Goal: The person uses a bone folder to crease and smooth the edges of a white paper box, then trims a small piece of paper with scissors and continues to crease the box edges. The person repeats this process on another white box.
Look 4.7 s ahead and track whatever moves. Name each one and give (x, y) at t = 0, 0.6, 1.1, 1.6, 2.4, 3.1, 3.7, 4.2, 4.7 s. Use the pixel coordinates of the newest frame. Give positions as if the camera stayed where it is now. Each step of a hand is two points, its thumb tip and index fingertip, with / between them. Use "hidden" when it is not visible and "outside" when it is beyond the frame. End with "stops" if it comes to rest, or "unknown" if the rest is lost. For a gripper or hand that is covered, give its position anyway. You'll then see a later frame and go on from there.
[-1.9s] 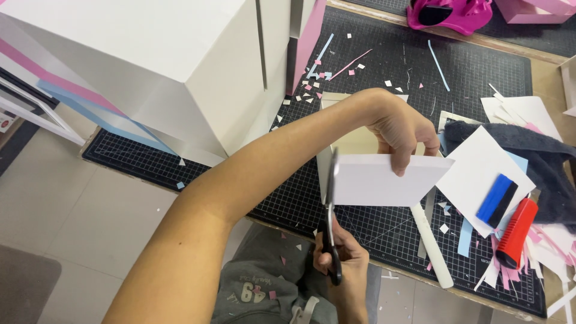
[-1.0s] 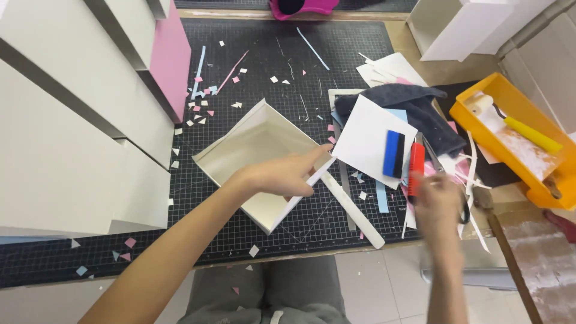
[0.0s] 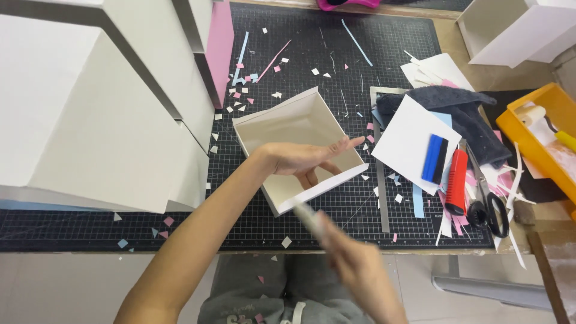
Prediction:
white paper box: (297, 148) (302, 154) (298, 155) (299, 155) (303, 151) (322, 150) (320, 145) stops
white bone folder: (320, 232) (406, 195) (406, 201) (406, 201) (406, 201) (411, 196) (333, 175) (320, 179) (394, 142)
left hand: (346, 139)/(364, 137) (316, 207)/(364, 163) (333, 198)/(351, 186) (320, 199)/(321, 200) (274, 202)/(273, 199) (318, 230)/(320, 205) (329, 203)/(331, 175) (324, 203)/(329, 175) (329, 209)/(330, 173)
right hand: (327, 247)/(321, 216) (379, 201)/(371, 190) (353, 194)/(346, 198) (357, 191)/(338, 191) (298, 194)/(291, 194) (408, 207)/(416, 203) (329, 210)/(345, 181) (327, 216)/(334, 181) (405, 159)/(400, 141)

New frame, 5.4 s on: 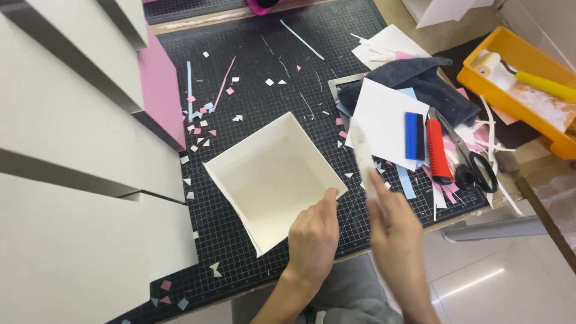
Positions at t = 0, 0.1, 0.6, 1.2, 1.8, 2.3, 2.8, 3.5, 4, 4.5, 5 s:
white paper box: (273, 180) (271, 181) (274, 181) (274, 185) (272, 178) (274, 177) (257, 136) (272, 143) (268, 140) stops
white bone folder: (367, 169) (341, 179) (359, 175) (365, 180) (352, 171) (360, 213) (374, 197) (347, 190) (320, 227) (348, 186) (345, 175)
left hand: (329, 200)/(334, 190) (334, 198)/(337, 200) (325, 203)/(335, 206) (342, 203)/(334, 202) (332, 201)/(327, 195) (271, 217)/(241, 232) (267, 188)/(238, 199) (286, 211)/(219, 159) (278, 202)/(219, 157) (281, 206)/(225, 161) (283, 203)/(228, 161)
right hand: (368, 204)/(370, 170) (351, 215)/(350, 181) (362, 202)/(359, 176) (358, 198)/(369, 172) (348, 198)/(355, 171) (379, 215)/(345, 205) (374, 219)/(370, 189) (328, 193)/(316, 179) (308, 208)/(290, 199) (328, 173)/(324, 163) (323, 164)/(318, 158)

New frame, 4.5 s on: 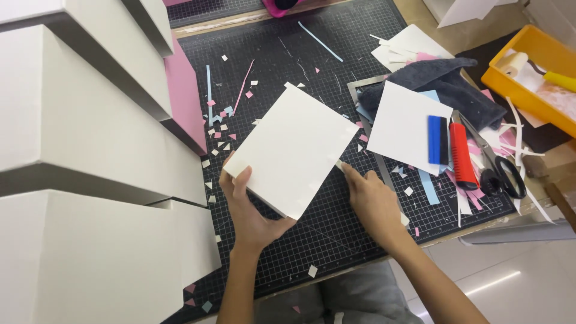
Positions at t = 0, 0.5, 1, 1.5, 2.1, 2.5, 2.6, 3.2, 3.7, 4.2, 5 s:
white paper box: (291, 151) (290, 147) (293, 146) (293, 139) (296, 141) (297, 140) (296, 138) (301, 136) (294, 142) (295, 137) (305, 132)
white bone folder: (369, 191) (365, 180) (365, 193) (330, 230) (331, 234) (333, 232) (329, 232) (336, 215) (351, 191) (355, 184) (358, 214)
left hand: (304, 212)/(249, 168) (305, 209)/(251, 167) (303, 206)/(250, 161) (300, 200)/(243, 156) (250, 157)/(267, 145) (251, 157)/(268, 149) (270, 169)/(256, 153) (303, 179)/(248, 146) (299, 200)/(245, 163) (301, 200)/(249, 161) (252, 139)/(243, 109)
right hand: (348, 178)/(344, 167) (342, 168)/(337, 162) (344, 183)/(337, 170) (321, 220)/(312, 210) (323, 223)/(310, 210) (313, 223)/(307, 212) (311, 221)/(301, 209) (317, 203)/(308, 197) (343, 187)/(335, 176) (335, 185)/(329, 175) (363, 222)/(347, 212)

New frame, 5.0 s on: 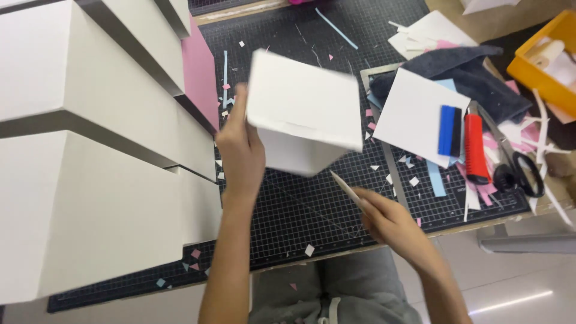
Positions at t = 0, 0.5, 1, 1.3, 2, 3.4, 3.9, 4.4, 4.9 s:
white paper box: (303, 112) (307, 164) (305, 159) (301, 156) (311, 161) (309, 166) (294, 167) (299, 164) (295, 160)
white bone folder: (358, 201) (391, 242) (392, 192) (317, 238) (410, 184) (410, 184) (410, 184) (393, 159) (337, 195)
left hand: (254, 117)/(245, 86) (365, 136)/(374, 101) (357, 196)/(377, 134) (343, 138)/(372, 135) (349, 209)/(375, 148) (309, 209)/(315, 213) (291, 228)/(288, 228) (335, 239)/(325, 187) (338, 222)/(315, 178)
right hand: (360, 207)/(346, 197) (398, 248)/(384, 233) (382, 203)/(390, 183) (314, 246)/(315, 226) (387, 190)/(373, 193) (358, 197)/(338, 205) (354, 183)/(344, 187) (390, 169)/(392, 151) (340, 222)/(337, 189)

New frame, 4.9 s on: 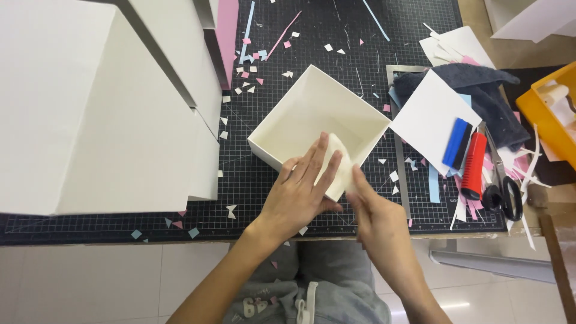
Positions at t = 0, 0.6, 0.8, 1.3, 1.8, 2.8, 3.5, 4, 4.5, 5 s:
white paper box: (319, 132) (307, 121) (308, 118) (308, 111) (307, 108) (300, 115) (300, 116) (303, 119) (330, 97) (332, 96)
white bone folder: (349, 178) (353, 157) (366, 123) (360, 66) (355, 74) (390, 160) (405, 176) (454, 209) (369, 180) (386, 169)
left hand: (345, 205)/(339, 155) (352, 205)/(351, 157) (365, 184)/(357, 146) (346, 154)/(352, 140) (344, 157)/(345, 153) (344, 153)/(340, 149) (353, 168)/(340, 138) (255, 106)/(264, 55) (388, 116)/(389, 52) (379, 113)/(371, 42)
right hand: (347, 205)/(350, 172) (371, 174)/(360, 145) (377, 134)/(367, 108) (366, 68)/(357, 55) (358, 77)/(354, 63) (365, 153)/(358, 152) (392, 171)/(381, 182) (431, 217)/(438, 205) (369, 183)/(363, 164) (366, 159)/(357, 139)

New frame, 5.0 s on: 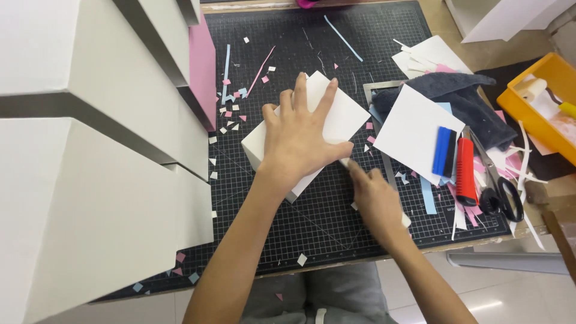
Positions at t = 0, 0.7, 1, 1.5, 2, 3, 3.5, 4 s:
white bone folder: (373, 191) (374, 191) (377, 190) (368, 170) (369, 177) (373, 189) (335, 222) (342, 220)
left hand: (353, 144)/(334, 80) (349, 145)/(330, 82) (349, 144)/(329, 82) (353, 150)/(331, 83) (352, 150)/(330, 83) (345, 152)/(339, 83) stops
right hand: (353, 184)/(341, 165) (352, 175)/(347, 160) (352, 172)/(351, 166) (351, 159)/(342, 165) (347, 160)/(347, 171) (353, 183)/(335, 164) (324, 217)/(308, 196) (311, 208)/(314, 205)

